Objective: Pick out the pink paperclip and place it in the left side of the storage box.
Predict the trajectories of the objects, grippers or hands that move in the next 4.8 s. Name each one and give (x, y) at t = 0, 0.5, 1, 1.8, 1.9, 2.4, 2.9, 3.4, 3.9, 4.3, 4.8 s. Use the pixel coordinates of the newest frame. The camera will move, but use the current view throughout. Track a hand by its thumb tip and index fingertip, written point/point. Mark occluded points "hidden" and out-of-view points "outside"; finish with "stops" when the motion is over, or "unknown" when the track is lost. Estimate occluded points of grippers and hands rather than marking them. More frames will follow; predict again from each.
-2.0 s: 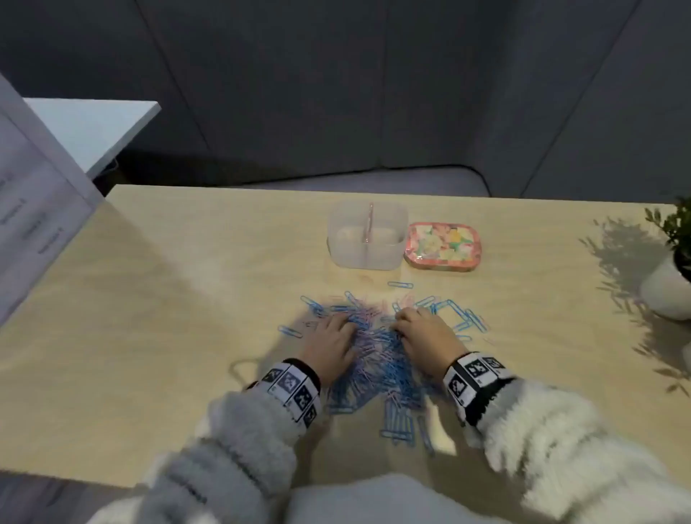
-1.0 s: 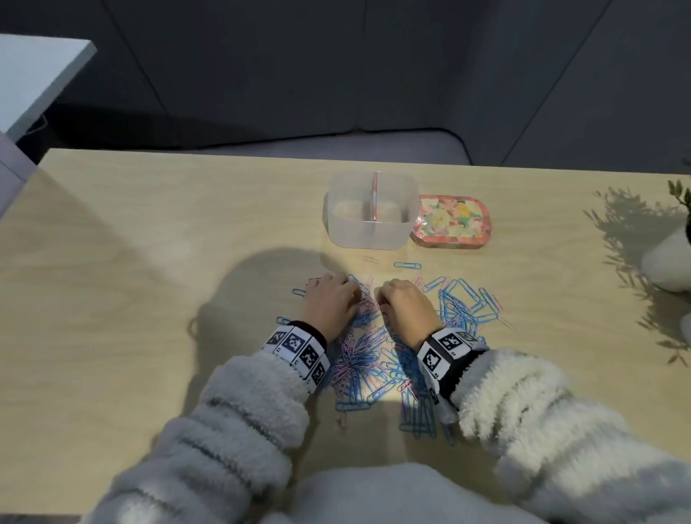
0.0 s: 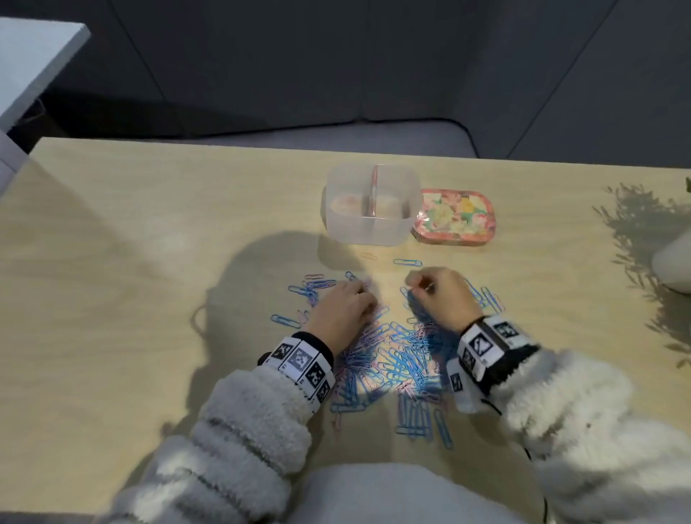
pink paperclip: hidden hidden (378, 287) (336, 188) (337, 181) (356, 196) hidden hidden hidden hidden hidden
pink paperclip: hidden hidden (407, 287) (353, 191) hidden hidden hidden hidden hidden hidden hidden
blue paperclip: hidden hidden hidden (335, 213) (333, 208) (409, 271) hidden hidden hidden hidden hidden
small bunch of pink paperclips: hidden hidden hidden hidden hidden hidden hidden hidden (382, 266) (383, 282) (363, 286)
pink paperclip: hidden hidden hidden hidden hidden hidden hidden (314, 277) (319, 280) (306, 252) (310, 265)
left hand: (371, 311)/(373, 303) (378, 309)/(374, 299) (370, 284)/(369, 283) (331, 189)/(333, 184) (328, 188)/(330, 182) (351, 196)/(357, 193) (357, 287)/(354, 280) (296, 265)/(306, 266) (325, 278)/(319, 274) (305, 253)/(311, 253) (321, 263)/(310, 258)
right hand: (416, 292)/(410, 292) (424, 289)/(412, 284) (426, 296)/(418, 299) (357, 187)/(358, 195) (338, 209)/(350, 224) (410, 278)/(418, 288) (400, 288)/(405, 290) (376, 256)/(371, 256) (389, 278)/(386, 273) (393, 282)/(383, 282) (361, 282)/(376, 288)

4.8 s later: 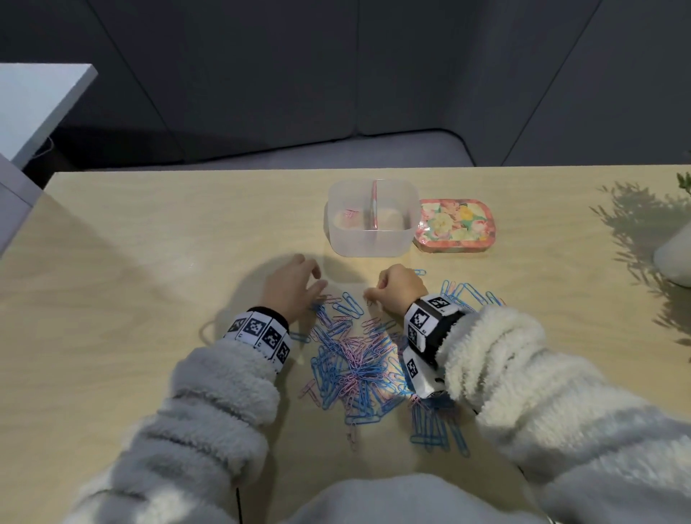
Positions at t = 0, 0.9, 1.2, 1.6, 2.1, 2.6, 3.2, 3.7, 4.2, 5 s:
small bunch of pink paperclips: (369, 297) (357, 202) hidden hidden hidden hidden hidden hidden hidden hidden
pink paperclip: (316, 280) (329, 226) hidden hidden hidden hidden hidden hidden hidden hidden
left hand: (327, 277)/(316, 273) (327, 231)/(330, 233) (355, 206)/(356, 207) (315, 279)/(322, 277) (295, 310)/(298, 303) (320, 328)/(319, 327) (319, 341)/(316, 329) (325, 338)/(326, 313) (331, 322)/(329, 325) (290, 296)/(301, 296)
right hand: (367, 293)/(382, 298) (367, 198)/(360, 203) (389, 222)/(376, 220) (355, 298)/(342, 299) (360, 293)/(351, 293) (358, 316)/(356, 318) (352, 326)/(350, 322) (357, 322)/(352, 311) (385, 306)/(386, 313) (389, 292)/(394, 307)

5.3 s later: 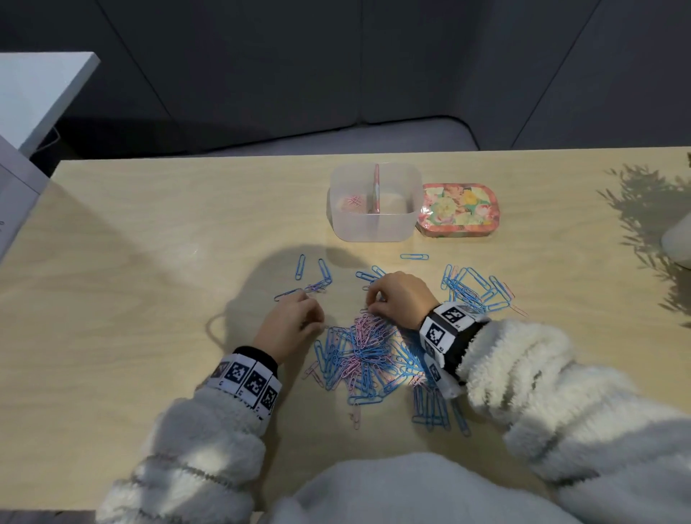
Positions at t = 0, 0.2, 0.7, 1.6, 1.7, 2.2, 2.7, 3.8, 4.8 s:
translucent divided storage box: (376, 202) (376, 202) (376, 202) (376, 202) (376, 202) (376, 202) (372, 206) (369, 222) (369, 222)
small bunch of pink paperclips: hidden hidden hidden (325, 292) (329, 279) (355, 204) hidden hidden hidden
small bunch of pink paperclips: hidden hidden hidden hidden hidden (409, 286) (396, 214) hidden hidden
left hand: (324, 322)/(320, 318) (320, 310)/(317, 312) (311, 284)/(305, 282) (326, 288)/(318, 290) (329, 285)/(318, 283) (351, 204)/(349, 209) (346, 232)/(349, 231) (344, 329)/(337, 325) (350, 326)/(359, 313)
right hand: (370, 306)/(368, 304) (374, 308)/(375, 311) (366, 288)/(365, 286) (390, 305)/(393, 293) (388, 305)/(388, 297) (416, 284)/(409, 293) (394, 208)/(387, 210) (401, 316)/(392, 304) (403, 326)/(404, 324)

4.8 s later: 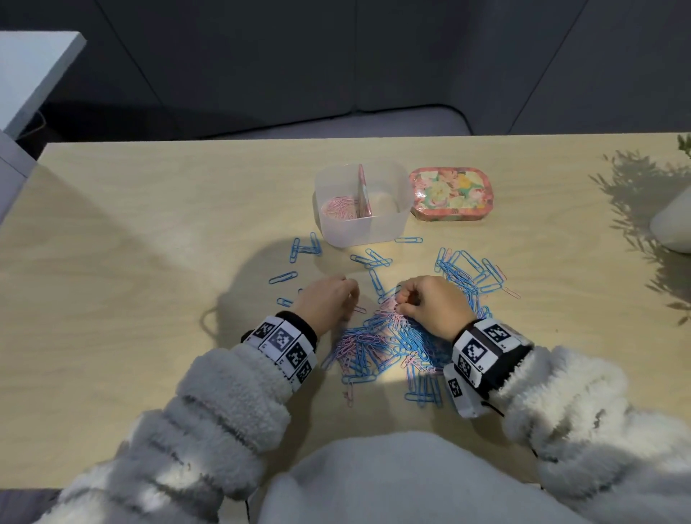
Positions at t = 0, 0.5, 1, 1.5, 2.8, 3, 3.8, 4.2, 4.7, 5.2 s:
small bunch of pink paperclips: (398, 297) (412, 283) (397, 290) (383, 297) (357, 203) hidden hidden hidden hidden hidden
small bunch of pink paperclips: hidden hidden hidden hidden hidden hidden hidden (293, 364) (311, 351) (312, 328)
left hand: (345, 308)/(354, 296) (340, 301)/(343, 300) (340, 305)/(330, 308) (305, 305)/(301, 298) (337, 194)/(336, 198) (352, 199)/(353, 192) (300, 320)/(289, 326) (269, 319)/(261, 312) (307, 357)/(301, 354) (309, 328)/(317, 330)
right hand: (397, 308)/(398, 305) (419, 284)/(409, 285) (362, 308)/(362, 303) (386, 289)/(383, 305) (359, 175)/(353, 175) (384, 197)/(373, 192) (328, 300)/(327, 301) (302, 302)/(296, 300) (340, 306)/(338, 300) (370, 308)/(356, 312)

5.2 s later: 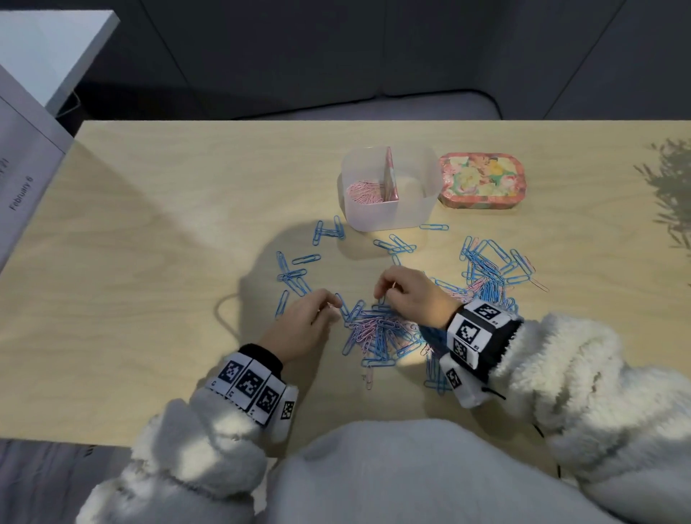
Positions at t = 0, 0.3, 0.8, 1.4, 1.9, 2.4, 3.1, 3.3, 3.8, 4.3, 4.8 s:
small bunch of pink paperclips: (334, 310) (341, 311) (352, 312) (351, 312) (331, 324) (345, 318) (377, 185) hidden hidden hidden hidden
left hand: (331, 310)/(338, 313) (352, 338)/(344, 334) (356, 313)/(353, 306) (349, 312)/(352, 305) (352, 330)/(343, 331) (346, 315)/(341, 312) (368, 181)/(376, 169) (347, 212)/(367, 209) (373, 360)/(376, 342) (369, 355)/(368, 346) (353, 301)/(352, 302)
right hand: (392, 293)/(378, 297) (371, 324)/(370, 319) (415, 281)/(415, 281) (383, 286)/(381, 289) (359, 319)/(362, 313) (375, 317)/(376, 315) (402, 231)/(409, 232) (377, 177)/(374, 175) (386, 333)/(384, 334) (408, 339)/(413, 341) (381, 349)/(397, 351)

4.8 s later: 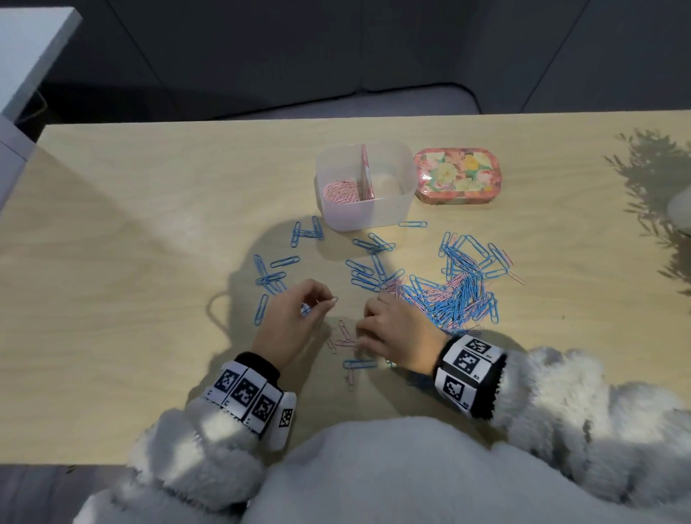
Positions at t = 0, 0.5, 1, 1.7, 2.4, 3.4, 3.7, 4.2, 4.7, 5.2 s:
small bunch of pink paperclips: (343, 336) (355, 339) (360, 327) (355, 190) hidden hidden hidden hidden hidden hidden
left hand: (332, 303)/(331, 304) (345, 334)/(346, 331) (354, 328)/(349, 330) (351, 316)/(348, 314) (344, 193)/(346, 197) (343, 336)/(335, 334) (344, 333)/(341, 333) (351, 392)/(358, 385) (369, 340)/(363, 349) (378, 299)/(372, 295)
right hand: (362, 349)/(379, 350) (369, 338)/(367, 334) (387, 354)/(375, 341) (351, 200)/(351, 196) (374, 337)/(378, 331) (369, 322)/(367, 321) (390, 308)/(378, 307) (401, 307)/(392, 303) (427, 313)/(421, 318) (392, 303)/(397, 289)

